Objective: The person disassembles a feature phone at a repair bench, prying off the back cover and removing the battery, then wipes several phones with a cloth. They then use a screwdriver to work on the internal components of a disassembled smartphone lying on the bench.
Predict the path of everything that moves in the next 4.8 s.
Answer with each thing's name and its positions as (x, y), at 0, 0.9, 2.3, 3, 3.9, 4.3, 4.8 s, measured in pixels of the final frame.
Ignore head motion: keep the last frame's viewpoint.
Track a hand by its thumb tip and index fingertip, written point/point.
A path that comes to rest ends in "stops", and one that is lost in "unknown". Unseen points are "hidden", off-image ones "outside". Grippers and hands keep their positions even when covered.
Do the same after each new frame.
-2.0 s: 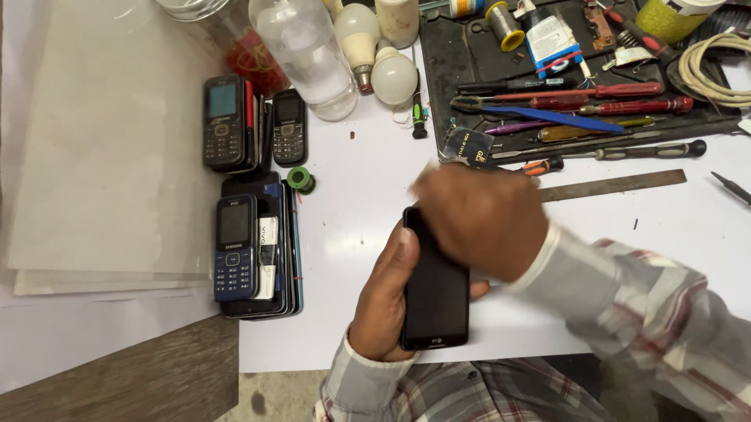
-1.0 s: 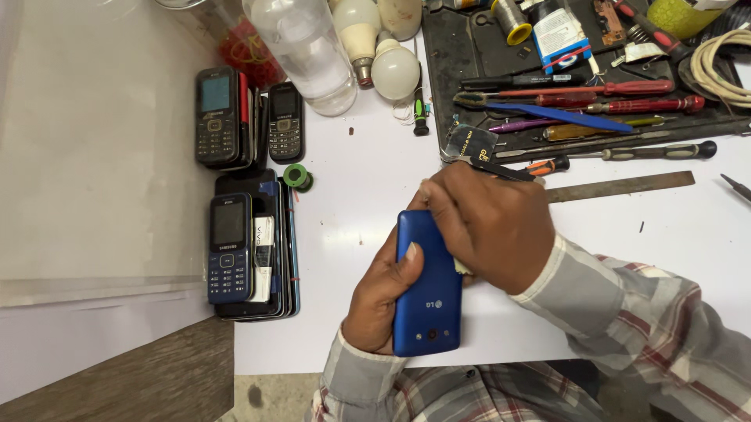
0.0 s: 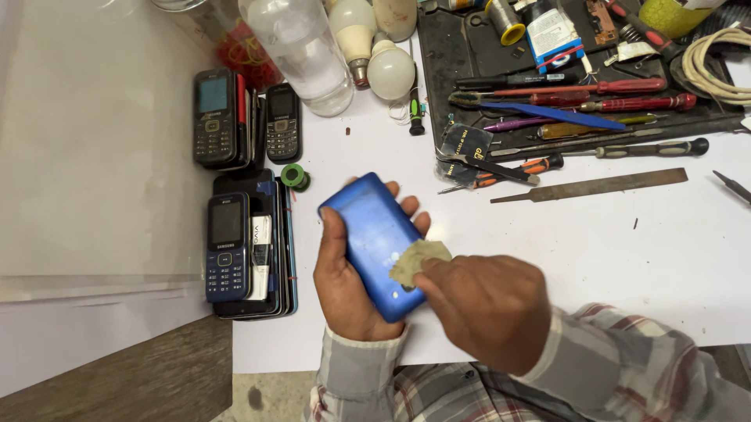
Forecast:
LG smartphone body: (375, 247) (426, 306) (399, 247) (444, 248) (470, 264) (476, 247) (473, 251)
blue phone back cover: (375, 247) (426, 306) (399, 247) (442, 259) (468, 275) (467, 254) (455, 264)
olive wiping cloth: (419, 260) (386, 212) (590, 167) (599, 190) stops
left hand: (323, 212)/(378, 185) (378, 246)/(434, 204) (367, 251)/(367, 232) (408, 258)/(373, 185) (452, 270)/(424, 192) (425, 251)/(418, 179) (422, 252)/(427, 192)
right hand: (415, 287)/(426, 274) (392, 232)/(407, 225) (543, 220)/(542, 200) (491, 281)/(494, 247) (474, 307)/(462, 241) (490, 287)/(479, 221) (482, 295)/(485, 224)

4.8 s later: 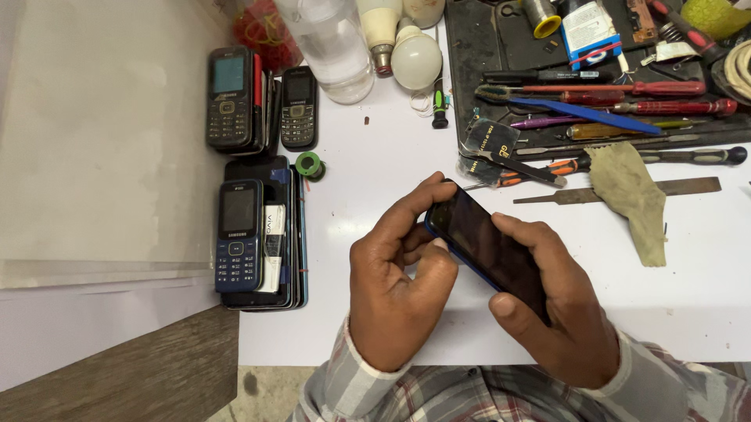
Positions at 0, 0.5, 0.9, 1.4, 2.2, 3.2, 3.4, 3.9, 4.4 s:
LG smartphone body: (490, 252) (484, 232) (483, 248) (480, 237) (496, 243) (429, 230) (408, 225) (400, 242) (382, 268)
blue phone back cover: (472, 264) (480, 239) (484, 248) (485, 239) (507, 247) (446, 270) (441, 261) (443, 247) (411, 155)
left hand: (439, 251)/(447, 189) (441, 239)/(433, 181) (359, 195)/(481, 173) (446, 259)/(493, 206) (490, 247)/(507, 216) (383, 190)/(452, 188) (360, 187)/(432, 186) (328, 194)/(411, 186) (341, 226)/(378, 202)
right hand: (497, 297)/(502, 224) (519, 280)/(492, 224) (565, 225)/(468, 253) (574, 237)/(571, 200) (528, 226)/(506, 214) (457, 229)/(473, 183) (444, 272)/(453, 221) (464, 304)/(460, 252) (450, 140)/(453, 133)

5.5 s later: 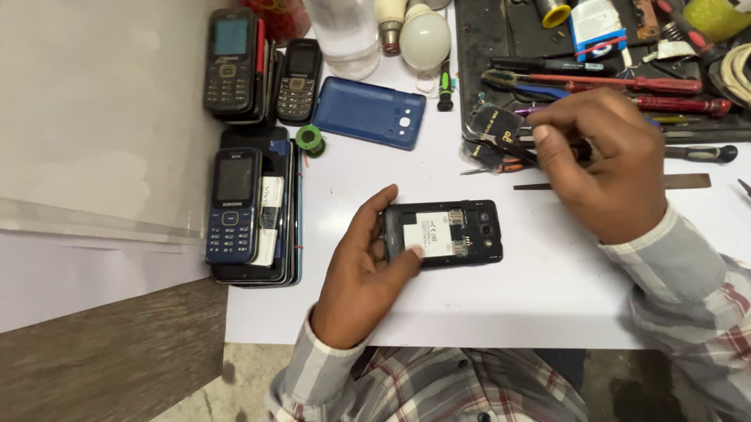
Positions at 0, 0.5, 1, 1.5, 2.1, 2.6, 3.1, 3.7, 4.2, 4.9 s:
black tweezers: (516, 150) (516, 150) (516, 150) (523, 152) (535, 57) (524, 69) stops
small black screen protector with gold lettering: (489, 136) (489, 136) (489, 136) (489, 136) (489, 136) (491, 135) (525, 14) (494, 8) (494, 8) hidden
purple precision screwdriver: (540, 113) (540, 113) (540, 113) (540, 113) (540, 113) (540, 113) (540, 113) (536, 111) (578, 68) (543, 88)
left hand: (417, 254)/(397, 191) (416, 289)/(392, 203) (398, 255)/(369, 190) (404, 253)/(380, 195) (407, 245)/(383, 194) (410, 245)/(386, 196) (408, 241)/(380, 188) (412, 252)/(376, 185) (414, 274)/(384, 183) (411, 271)/(379, 178)
right hand: (539, 127)/(538, 120) (574, 105)/(578, 108) (659, 71)/(665, 59) (520, 170)/(528, 148) (562, 73)/(569, 63) (487, 161)/(501, 106) outside (531, 120)/(528, 104) (600, 42)/(596, 29) (565, 100)/(568, 79)

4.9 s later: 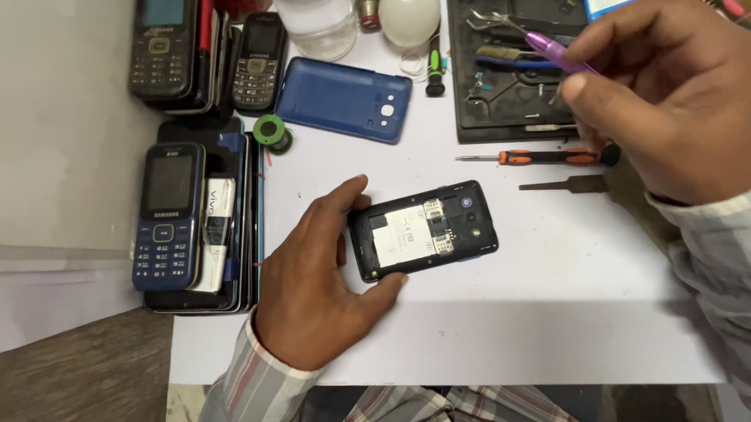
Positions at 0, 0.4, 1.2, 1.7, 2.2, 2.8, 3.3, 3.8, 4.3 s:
LG smartphone body: (424, 231) (422, 230) (423, 219) (425, 216) (429, 210) (456, 203) (453, 188) (451, 191) (449, 197)
purple precision screwdriver: (563, 56) (607, 121) (502, 217) (500, 212) (492, 217) (503, 192) (499, 189) (497, 192) (492, 192)
left hand: (399, 286)/(359, 178) (403, 290)/(355, 173) (416, 279)/(366, 173) (421, 277)/(365, 171) (426, 264)/(376, 166) (464, 254)/(474, 191) (478, 228)/(483, 206) (479, 231)/(478, 206) (484, 238)/(471, 202)
right hand: (577, 81)/(582, 55) (578, 131)/(551, 110) (471, 248)/(480, 221) (475, 237)/(486, 213) (476, 248)/(465, 221) (489, 215)/(508, 148) (507, 191)/(534, 127) (506, 199)/(527, 162) (498, 199)/(491, 178)

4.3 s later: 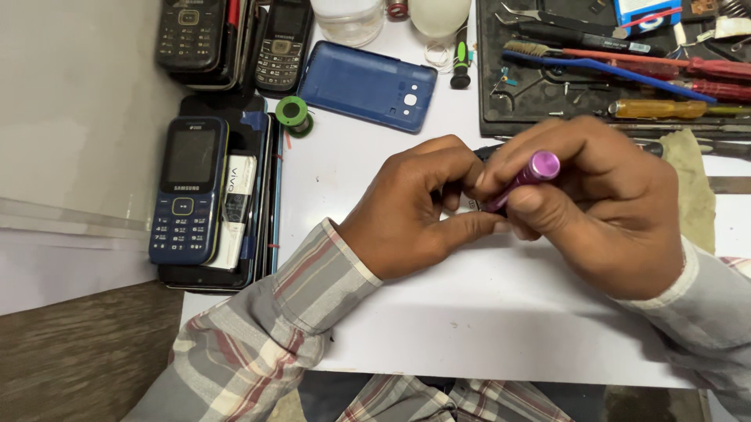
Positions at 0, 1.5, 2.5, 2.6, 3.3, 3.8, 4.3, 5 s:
LG smartphone body: (469, 190) (472, 194) (470, 190) (468, 192) (444, 191) stops
purple precision screwdriver: (520, 183) (525, 183) (593, 147) (619, 125) (551, 168) (550, 170) (551, 176) (551, 189)
left hand: (499, 235)/(488, 197) (496, 228)/(478, 203) (487, 239)/(489, 153) (478, 233)/(483, 145) (461, 232)/(452, 154) stops
right hand: (519, 194)/(513, 173) (519, 199)/(535, 177) (607, 138)/(623, 110) (641, 108)/(666, 79) (549, 158)/(568, 108) (550, 162)/(562, 119) (550, 170)/(561, 131) (589, 188)/(530, 184)

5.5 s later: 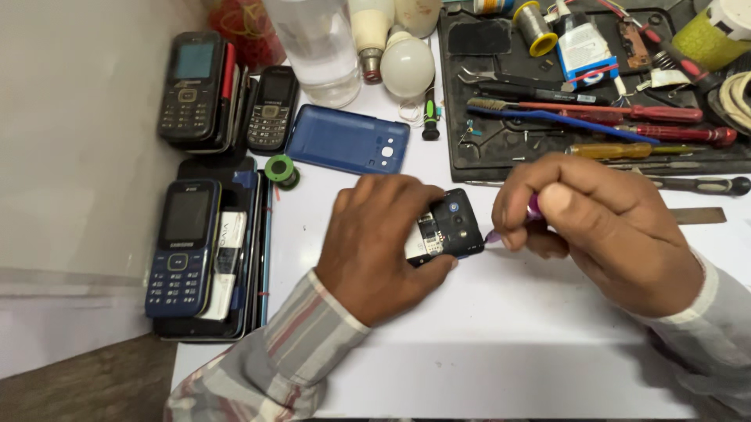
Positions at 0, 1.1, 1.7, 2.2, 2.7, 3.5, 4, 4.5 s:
LG smartphone body: (425, 230) (406, 226) (399, 231) (405, 228) (422, 234) (435, 222) (434, 229) (434, 253)
purple precision screwdriver: (519, 219) (510, 187) (518, 207) (506, 221) (506, 234) (514, 226) (532, 213) (554, 149)
left hand: (448, 264)/(441, 196) (505, 235)/(513, 226) (511, 229)/(513, 218) (505, 239)/(512, 220) (471, 238)/(504, 197) (452, 238)/(453, 169) (452, 243)/(453, 177) (452, 273)/(458, 191)
right hand: (557, 196)/(520, 221) (518, 209)/(575, 204) (528, 223)/(541, 185) (535, 216)/(525, 198) (536, 229)/(558, 206) (530, 233)/(507, 211) (539, 227)/(522, 190) (549, 152)/(560, 131)

